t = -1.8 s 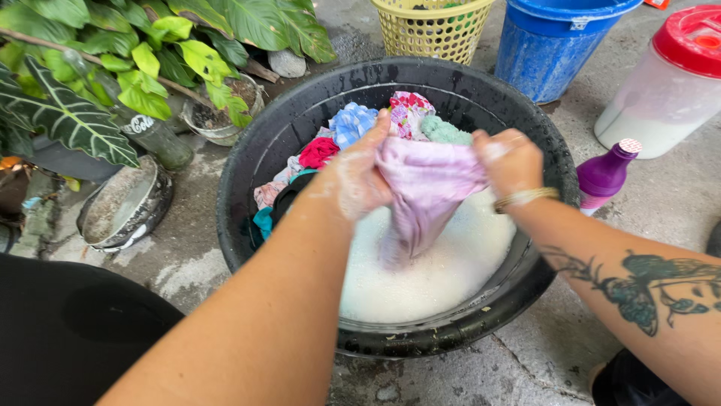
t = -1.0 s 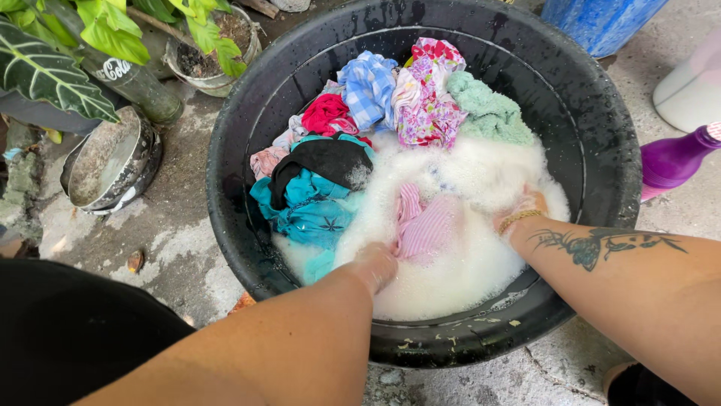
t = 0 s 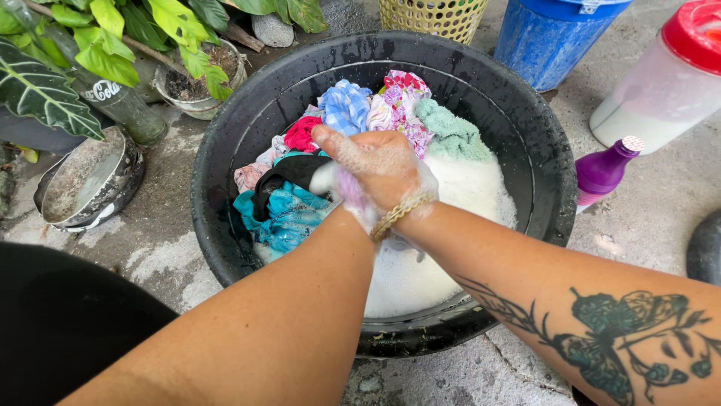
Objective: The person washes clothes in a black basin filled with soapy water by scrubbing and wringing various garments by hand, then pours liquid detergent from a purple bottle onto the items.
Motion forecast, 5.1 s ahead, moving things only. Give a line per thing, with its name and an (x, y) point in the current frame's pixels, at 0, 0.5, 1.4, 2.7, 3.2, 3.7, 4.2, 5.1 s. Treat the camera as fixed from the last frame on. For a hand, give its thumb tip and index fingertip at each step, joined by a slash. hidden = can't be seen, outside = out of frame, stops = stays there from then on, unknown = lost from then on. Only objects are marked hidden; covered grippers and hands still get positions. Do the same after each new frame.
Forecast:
pink striped garment: (353, 192) (365, 179) (404, 145) (415, 213) (379, 220) (400, 166) (329, 182) (423, 201)
left hand: (367, 128)/(393, 147) (398, 135)/(418, 144) (334, 20)/(348, 24) (426, 181)/(419, 180) (363, 220)/(345, 219) (394, 76)/(389, 89) (394, 114)/(444, 132) (419, 134)/(427, 163)
right hand: (342, 142)/(354, 172) (362, 153)/(371, 170) (463, 147)/(446, 136) (409, 124)/(412, 152) (454, 175)/(444, 183) (401, 166)/(398, 168) (297, 171)/(313, 187) (454, 179)/(456, 187)

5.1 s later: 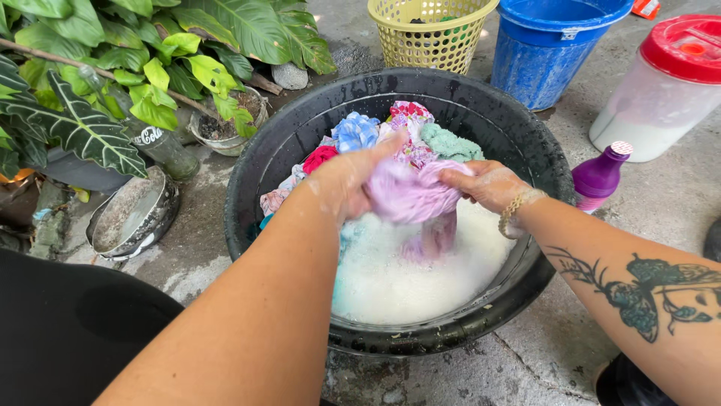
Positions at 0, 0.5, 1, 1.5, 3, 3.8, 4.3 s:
pink striped garment: (417, 197) (418, 192) (405, 171) (395, 185) (429, 168) (404, 170) (427, 238)
left hand: (406, 140)/(416, 164) (420, 209)/(385, 179) (362, 130)/(364, 123) (405, 103)/(434, 133) (404, 110)/(431, 140) (356, 134)/(391, 137) (429, 195)/(443, 202)
right hand: (442, 178)/(447, 187) (441, 158)/(432, 156) (429, 148)/(430, 127) (440, 187)/(411, 145) (455, 173)/(452, 180) (499, 120)/(459, 133) (404, 175)/(406, 181)

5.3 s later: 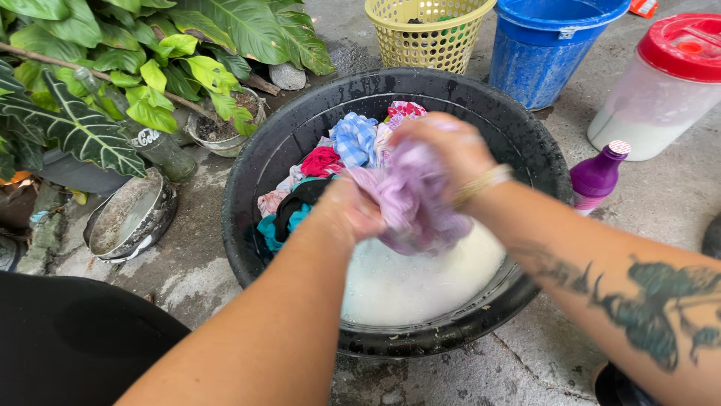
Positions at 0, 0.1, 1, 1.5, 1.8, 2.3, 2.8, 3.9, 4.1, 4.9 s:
pink striped garment: (415, 197) (360, 194) (417, 138) (404, 173) (404, 200) (422, 228) (428, 162) (396, 204) (411, 207) (396, 112)
left hand: (393, 162)/(414, 158) (387, 155)/(411, 157) (371, 44)/(413, 66) (343, 98)/(399, 110) (356, 163)/(413, 175) (423, 179)/(451, 188) (408, 87)/(436, 100) (415, 167)/(434, 171) (412, 165)/(430, 166) (335, 34)/(362, 13)
right hand: (408, 129)/(403, 137) (337, 170)/(354, 188) (488, 93)/(473, 120) (426, 218)/(418, 206) (416, 130)/(411, 142) (402, 167)/(403, 173) (462, 129)/(456, 145) (372, 145)/(379, 157) (385, 141)/(396, 155) (422, 198)/(416, 187)

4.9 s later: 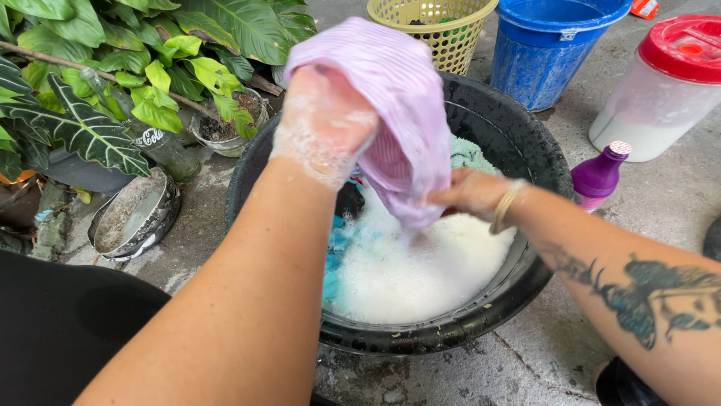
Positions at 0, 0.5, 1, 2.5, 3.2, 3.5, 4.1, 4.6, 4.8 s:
pink striped garment: (394, 113) (390, 211) (403, 227) (436, 149) (408, 247) (429, 197) (421, 230) (427, 203) (425, 181)
left hand: (334, 36)/(360, 15) (351, 150)/(371, 170) (398, 114)/(421, 116) (366, 93)/(404, 104) (393, 137)/(415, 147) (382, 117)/(400, 133) (396, 144)/(402, 160) (420, 128)/(440, 149) (430, 122)/(425, 135)
right hand: (422, 197)/(415, 187) (335, 173)/(350, 197) (380, 169)/(382, 174) (484, 65)/(471, 66) (371, 178)/(377, 181) (475, 117)/(470, 135) (397, 160)/(398, 166) (448, 107)/(450, 132) (445, 116)/(448, 122)

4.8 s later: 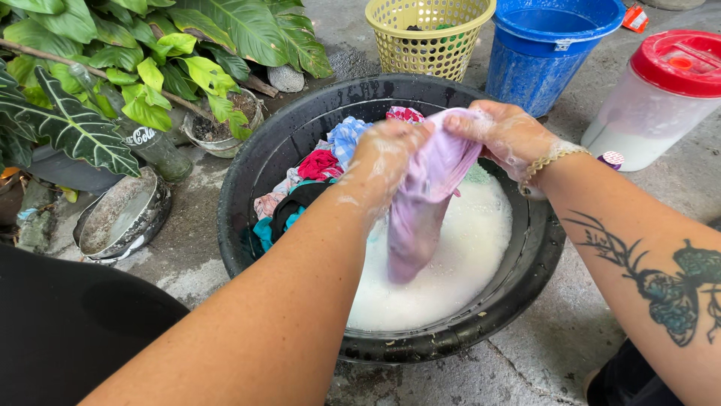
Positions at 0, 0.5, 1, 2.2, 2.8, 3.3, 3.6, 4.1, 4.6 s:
pink striped garment: (428, 186) (417, 149) (424, 243) (424, 164) (430, 236) (434, 196) (448, 191) (427, 148) (429, 230)
left hand: (437, 127)/(431, 140) (334, 73)/(332, 91) (415, 148)/(426, 160) (371, 68)/(360, 92) (401, 146)/(417, 149) (411, 126)/(436, 144) (462, 147)/(451, 154) (364, 71)/(359, 89) (408, 149)/(419, 156)
right hand: (450, 122)/(452, 127) (477, 118)/(474, 124) (395, 144)/(402, 166) (474, 168)/(462, 161) (401, 150)/(398, 158) (451, 133)/(460, 142) (467, 110)/(459, 119) (500, 116)/(490, 123) (405, 146)/(408, 167)

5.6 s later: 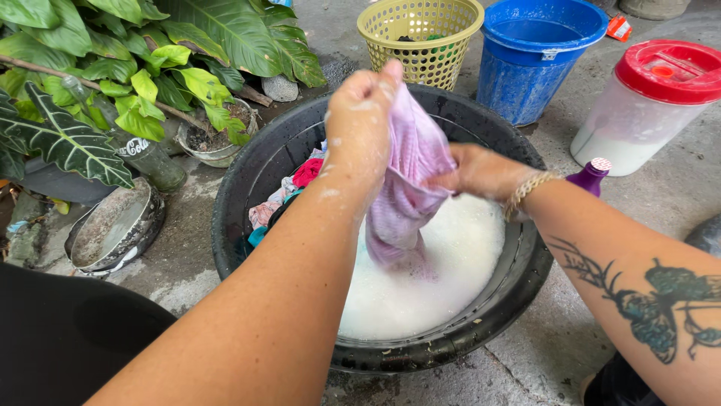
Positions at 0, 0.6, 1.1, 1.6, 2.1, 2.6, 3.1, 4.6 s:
pink striped garment: (408, 175) (361, 205) (399, 237) (422, 188) (419, 170) (425, 235) (414, 194) (418, 225)
left hand: (392, 73)/(392, 106) (387, 139)/(426, 143) (371, 141)/(405, 147) (421, 143)/(405, 151) (358, 107)/(358, 116) (390, 156)/(405, 159) (355, 116)/(388, 128) (460, 173)/(431, 168)
right hand: (431, 182)/(430, 174) (321, 187)/(345, 210) (370, 172)/(376, 177) (431, 144)/(428, 141) (464, 86)/(449, 94) (402, 159)/(405, 172) (457, 115)/(457, 141) (442, 133)/(428, 155)

